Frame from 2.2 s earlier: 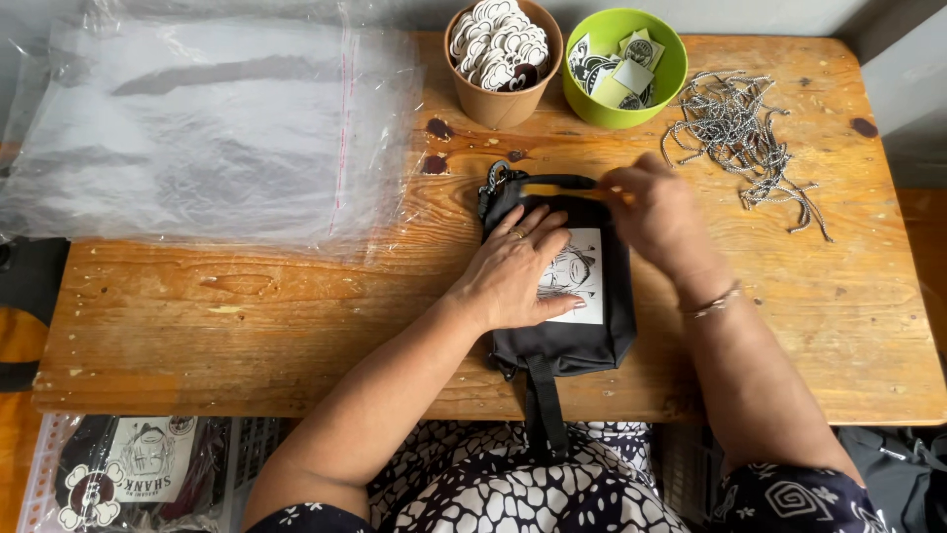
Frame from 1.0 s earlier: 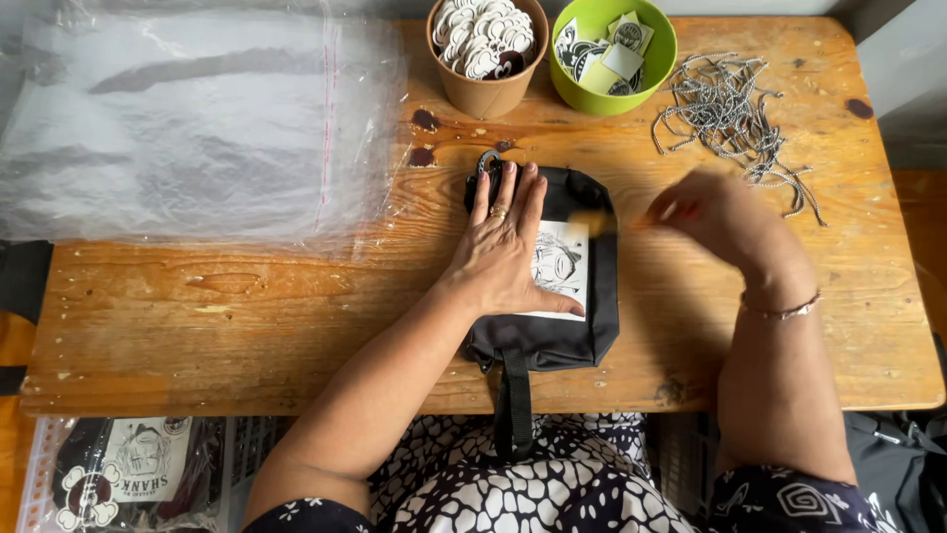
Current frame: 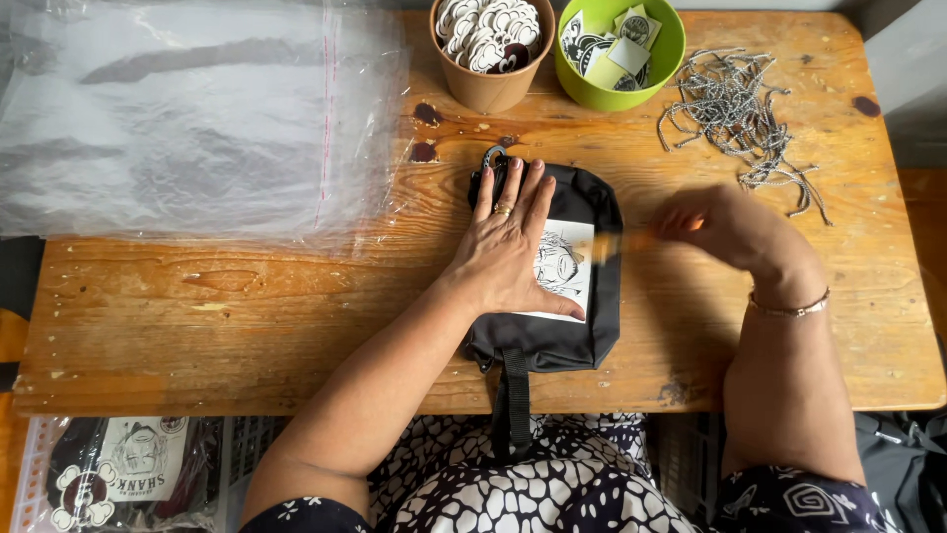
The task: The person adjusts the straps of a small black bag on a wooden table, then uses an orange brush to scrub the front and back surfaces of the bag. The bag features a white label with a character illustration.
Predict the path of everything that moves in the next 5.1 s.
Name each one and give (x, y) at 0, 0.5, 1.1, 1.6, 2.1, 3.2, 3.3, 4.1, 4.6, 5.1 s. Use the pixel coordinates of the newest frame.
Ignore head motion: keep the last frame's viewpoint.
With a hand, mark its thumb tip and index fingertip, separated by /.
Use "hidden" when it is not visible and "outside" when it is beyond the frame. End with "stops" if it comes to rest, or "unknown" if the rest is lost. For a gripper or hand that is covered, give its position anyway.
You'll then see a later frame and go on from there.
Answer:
small black bag with white label: (543, 268) (524, 262) (526, 259) (527, 259) (593, 245) (592, 242) (595, 239) (586, 247) (586, 239) (587, 234)
orange toothbrush: (639, 235) (653, 207) (654, 198) (647, 163) (668, 199) (640, 182) (717, 150) (633, 177) (672, 164) (666, 197)
left hand: (581, 317)/(547, 175) (559, 312)/(540, 182) (553, 322)/(532, 179) (553, 327)/(538, 232) (532, 253)/(527, 227) (593, 320)/(602, 266) (595, 323)/(601, 265) (592, 332)/(594, 270) (603, 328)/(596, 263) (537, 223)/(513, 203)
right hand: (667, 235)/(652, 232) (678, 207)/(678, 207) (671, 192)/(668, 186) (660, 176)/(663, 169) (671, 235)/(704, 231) (647, 190)/(624, 172) (709, 171)/(704, 152) (659, 187)/(644, 173) (697, 175)/(688, 160) (689, 209)/(680, 212)

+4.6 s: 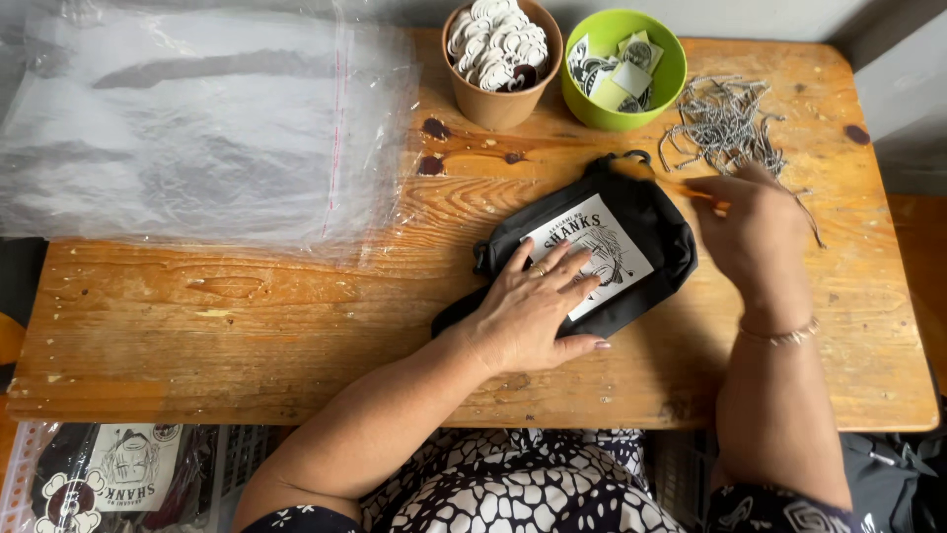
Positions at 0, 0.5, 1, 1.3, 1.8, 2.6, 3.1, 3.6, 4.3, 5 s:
small black bag with white label: (589, 255) (590, 250) (572, 310) (567, 298) (544, 288) (542, 285) (543, 287) (561, 267) (565, 244) (540, 217)
orange toothbrush: (673, 185) (666, 217) (632, 211) (575, 224) (654, 295) (630, 213) (691, 197) (635, 193) (653, 197) (554, 245)
left hand: (605, 343)/(598, 278) (542, 238)/(518, 218) (603, 300)/(554, 220) (616, 320)/(574, 249) (586, 313)/(556, 209) (579, 342)/(554, 205) (581, 340)/(554, 211) (575, 251)/(541, 212) (524, 214)/(501, 203) (511, 189)/(475, 173)
right hand: (697, 196)/(689, 182) (689, 228)/(680, 231) (642, 220)/(644, 205) (580, 231)/(581, 224) (670, 294)/(668, 293) (640, 217)/(646, 209) (696, 181)/(698, 181) (615, 226)/(623, 219) (628, 220)/(638, 216) (568, 306)/(578, 247)

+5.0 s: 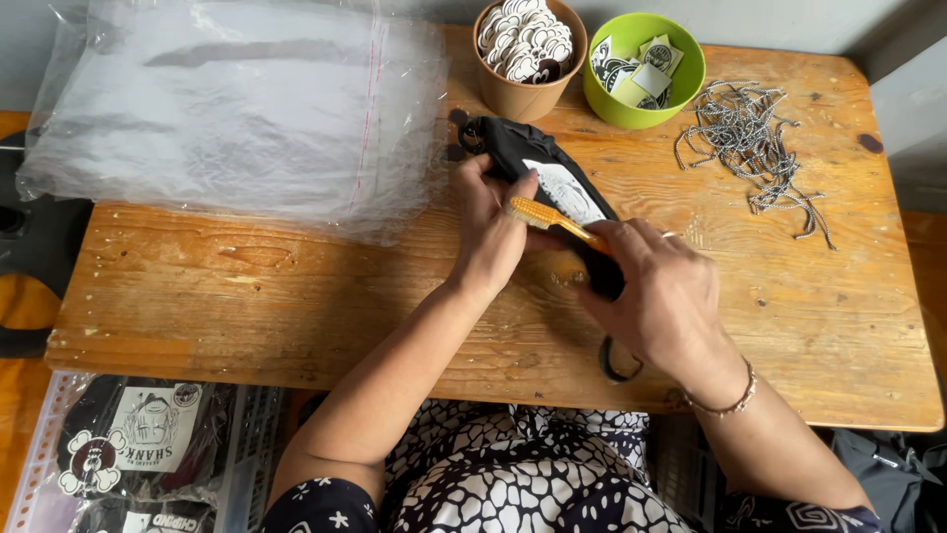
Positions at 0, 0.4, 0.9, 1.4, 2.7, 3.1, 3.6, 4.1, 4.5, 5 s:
small black bag with white label: (559, 200) (626, 232) (588, 265) (589, 272) (591, 242) (578, 243) stops
orange toothbrush: (571, 227) (789, 175) (677, 169) (702, 179) (664, 187) (624, 183) (610, 194) (606, 193) stops
left hand: (533, 171)/(499, 157) (496, 167)/(492, 155) (545, 231)/(534, 195) (533, 218)/(520, 213) (511, 236)/(499, 219) (579, 267)/(537, 206) (523, 232)/(515, 210) (503, 224)/(512, 214) (526, 222)/(525, 217) (533, 216)/(531, 216)
right hand: (582, 286)/(595, 229) (723, 239)/(741, 197) (652, 215)/(656, 190) (695, 178)/(700, 183) (679, 199)/(686, 194) (643, 204)/(640, 189) (626, 212)/(626, 203) stops

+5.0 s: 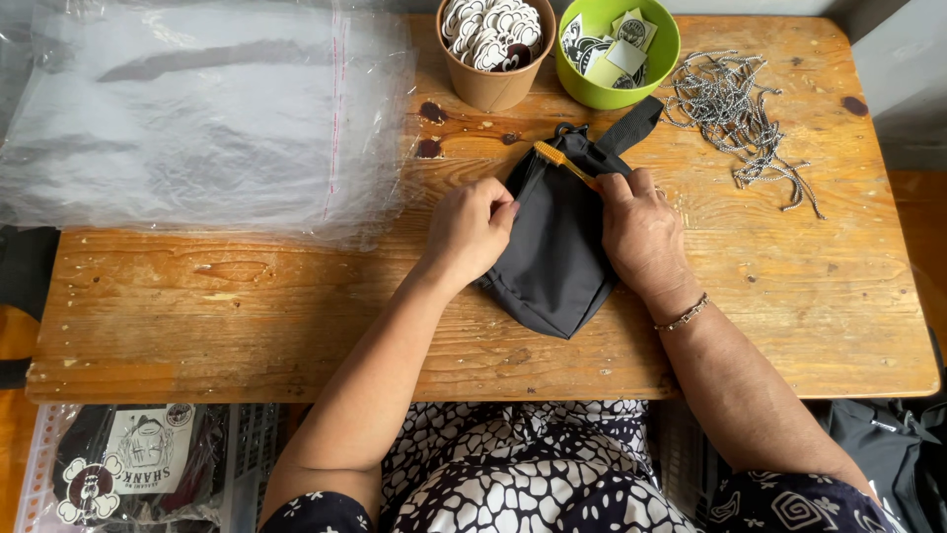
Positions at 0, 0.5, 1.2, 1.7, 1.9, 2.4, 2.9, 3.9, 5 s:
small black bag with white label: (556, 237) (552, 239) (555, 239) (557, 236) (562, 233) (566, 236) (554, 233) (539, 227) (538, 232)
orange toothbrush: (583, 175) (581, 177) (581, 178) (577, 184) (566, 221) (611, 156) (628, 215) (665, 179) (660, 185)
left hand: (512, 207)/(510, 208) (498, 222)/(520, 211) (517, 207)/(518, 182) (505, 222)/(488, 175) (499, 229)/(494, 177) (507, 239)/(517, 203) (574, 284)/(516, 200) (575, 302)/(500, 190) (571, 233)/(508, 204)
right hand: (603, 194)/(602, 185) (600, 194)/(604, 185) (598, 195)/(601, 184) (592, 196)/(593, 187) (579, 226)/(583, 216) (634, 168)/(635, 161) (655, 216)/(648, 202) (683, 182)/(690, 176) (695, 196)/(685, 190)

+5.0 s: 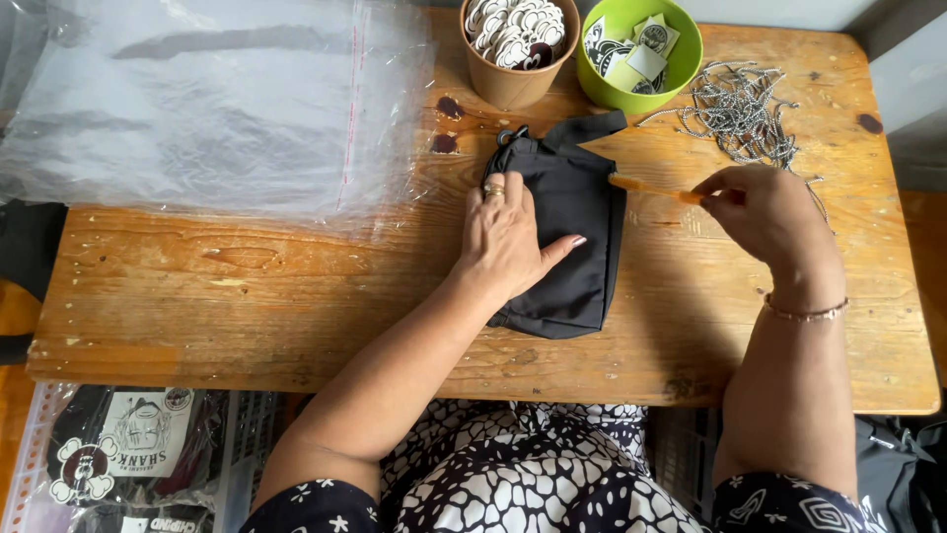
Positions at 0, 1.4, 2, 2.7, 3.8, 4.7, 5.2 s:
small black bag with white label: (550, 234) (546, 236) (533, 235) (560, 247) stops
orange toothbrush: (675, 192) (640, 213) (638, 217) (599, 227) (567, 243) (568, 284) (597, 284)
left hand: (584, 237)/(522, 204) (548, 226)/(515, 168) (533, 229)/(530, 176) (571, 259)/(544, 161) (533, 184)/(547, 168) (560, 207)/(550, 178) (562, 210)/(549, 179)
right hand: (709, 206)/(699, 199) (664, 211)/(656, 207) (671, 217)/(658, 212) (616, 227)/(604, 215) (576, 242)/(568, 234) (595, 277)/(581, 279) (621, 280)/(614, 280)

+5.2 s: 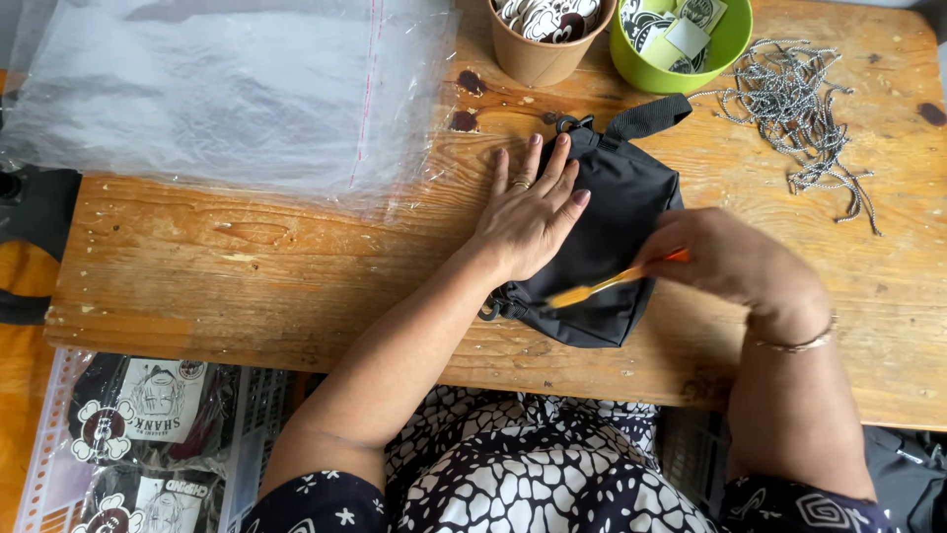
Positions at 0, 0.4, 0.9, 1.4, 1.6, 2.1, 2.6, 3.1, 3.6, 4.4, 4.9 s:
small black bag with white label: (586, 237) (584, 240) (592, 240) (574, 248) (561, 259) (563, 262) (563, 262) (558, 259) (622, 198) (621, 203) (618, 206)
orange toothbrush: (618, 277) (635, 177) (648, 142) (728, 163) (667, 162) (706, 159) (675, 184) (589, 168) (809, 103) (767, 164) (691, 152)
left hand: (587, 198)/(574, 163) (581, 196)/(575, 172) (595, 219)/(545, 149) (564, 233)/(555, 155) (545, 240)/(547, 161) (587, 264)/(597, 205) (586, 264)/(595, 208) (556, 215)/(517, 167) (556, 207)/(536, 142) (572, 259)/(595, 260) (601, 248)/(566, 176)
right hand: (645, 274)/(637, 273) (669, 184)/(658, 180) (677, 155)/(676, 144) (760, 184)/(758, 170) (692, 176)/(690, 159) (719, 169)/(718, 166) (712, 196)/(700, 198) (581, 206)/(608, 143) (718, 159)/(758, 123) (781, 202)/(774, 156) (707, 172)/(712, 160)

